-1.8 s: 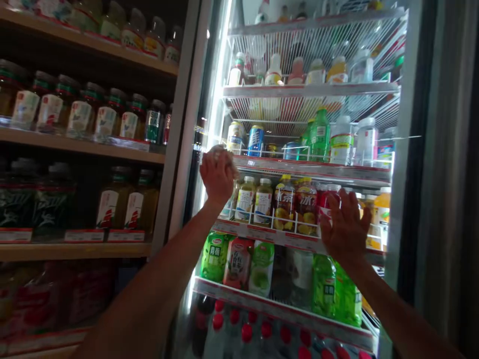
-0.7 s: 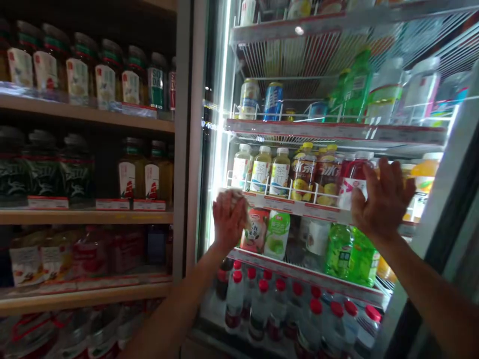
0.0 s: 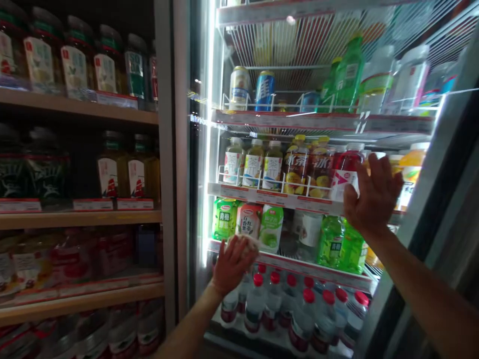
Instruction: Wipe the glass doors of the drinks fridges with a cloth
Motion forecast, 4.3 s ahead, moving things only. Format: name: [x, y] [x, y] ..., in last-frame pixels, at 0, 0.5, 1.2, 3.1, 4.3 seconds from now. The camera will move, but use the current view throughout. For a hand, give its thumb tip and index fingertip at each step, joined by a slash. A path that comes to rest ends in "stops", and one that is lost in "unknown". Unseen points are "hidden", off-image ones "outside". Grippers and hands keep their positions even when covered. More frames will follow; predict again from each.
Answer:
crumpled white cloth: [244, 248] [247, 203] [289, 183] hidden [328, 262]
left hand: [245, 257]/[254, 249] [248, 213]/[254, 200] [284, 196]/[283, 172] [264, 221]/[262, 202] [263, 237]/[263, 220]
right hand: [345, 184]/[354, 161] [346, 188]/[354, 164] [344, 200]/[354, 170] unknown

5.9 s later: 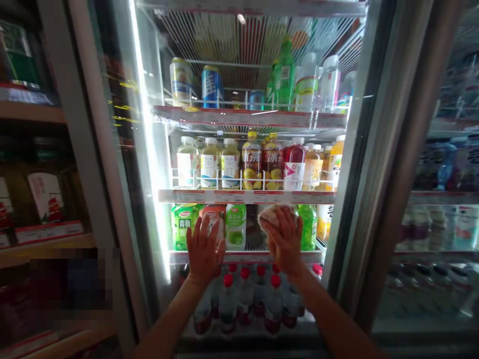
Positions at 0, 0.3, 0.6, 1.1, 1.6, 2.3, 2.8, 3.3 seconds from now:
crumpled white cloth: [274, 218] [292, 209] [311, 198] [304, 177] [311, 151] [331, 98] [319, 88] [307, 76]
left hand: [221, 237]/[218, 221] [228, 203]/[219, 181] [235, 202]/[226, 180] [233, 201]/[225, 180] [223, 192]/[219, 171] [213, 156]/[204, 133] [195, 132]/[181, 107] [194, 138]/[182, 113]

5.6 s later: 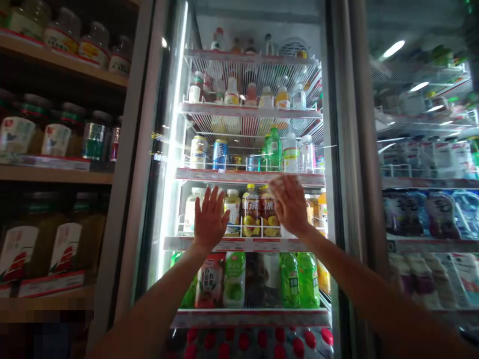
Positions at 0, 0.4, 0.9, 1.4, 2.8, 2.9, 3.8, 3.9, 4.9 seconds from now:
crumpled white cloth: [281, 186] [321, 187] [316, 201] [283, 208] [319, 253] [299, 295] [256, 279] [249, 305] [216, 295]
left hand: [228, 209]/[225, 190] [229, 210]/[225, 191] [231, 214]/[226, 195] [231, 223]/[227, 203] unknown
right hand: [279, 199]/[272, 183] [312, 198]/[313, 180] [305, 214]/[305, 195] [278, 223]/[273, 206] [313, 270]/[307, 253] [300, 308]/[287, 292] [258, 303]/[243, 291] [254, 321]/[238, 311] [218, 319]/[202, 310]

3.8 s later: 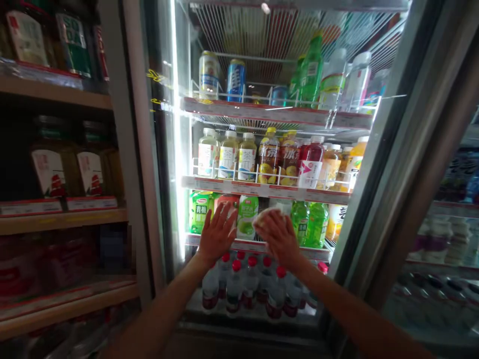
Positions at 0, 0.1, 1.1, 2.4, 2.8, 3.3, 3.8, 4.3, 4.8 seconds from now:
crumpled white cloth: [268, 219] [259, 237] [230, 227] [211, 175] [257, 145] [328, 142] [322, 122] [303, 134] [212, 97]
left hand: [235, 227]/[238, 210] [234, 228]/[238, 211] [196, 225]/[195, 207] [183, 187]/[178, 165] [214, 165]/[209, 142] [223, 156]/[217, 133] [232, 152]/[228, 129] [314, 148]/[318, 123] [224, 109]/[218, 90]
right hand: [268, 237]/[255, 227] [263, 249]/[250, 241] [232, 244]/[217, 236] [215, 194]/[197, 180] [252, 166]/[240, 151] [318, 158]/[313, 142] [310, 138]/[319, 106] [335, 143]/[357, 110] [349, 136]/[367, 115]

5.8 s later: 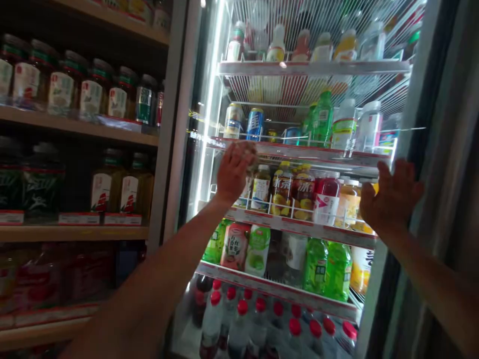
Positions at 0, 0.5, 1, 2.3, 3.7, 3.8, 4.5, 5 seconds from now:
crumpled white cloth: [245, 154] [255, 165] [291, 201] [207, 205] [261, 239] [233, 228] [201, 237] [201, 253]
left hand: [250, 168]/[262, 157] [255, 172]/[259, 159] [287, 216]/[298, 204] [214, 217]/[214, 200] [260, 254]/[269, 246] [235, 236]/[240, 225] [208, 246]/[213, 234] [205, 262]/[213, 252]
right hand: [363, 186]/[380, 164] [361, 189]/[379, 164] [346, 197]/[362, 175] [325, 226]/[334, 205] [306, 246]/[305, 229] stops

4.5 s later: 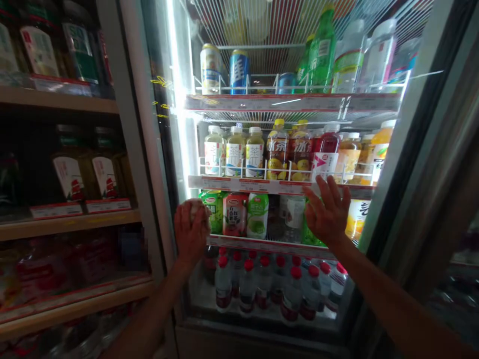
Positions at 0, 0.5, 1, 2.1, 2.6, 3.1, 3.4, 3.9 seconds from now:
crumpled white cloth: [195, 211] [199, 226] [207, 198] [211, 162] [215, 159] [221, 163] [291, 179] [302, 174]
left hand: [205, 220]/[207, 206] [205, 234]/[211, 224] [216, 209]/[219, 196] [220, 175]/[219, 157] [223, 171]/[221, 152] [230, 177]/[228, 157] [293, 194]/[295, 173] [263, 204]/[258, 182]
right hand: [308, 204]/[304, 186] [309, 205]/[304, 187] [308, 205]/[305, 187] [309, 207]/[312, 185] [309, 207]/[312, 186] [310, 207]/[312, 186] [307, 205]/[311, 181] [293, 192]/[291, 178]

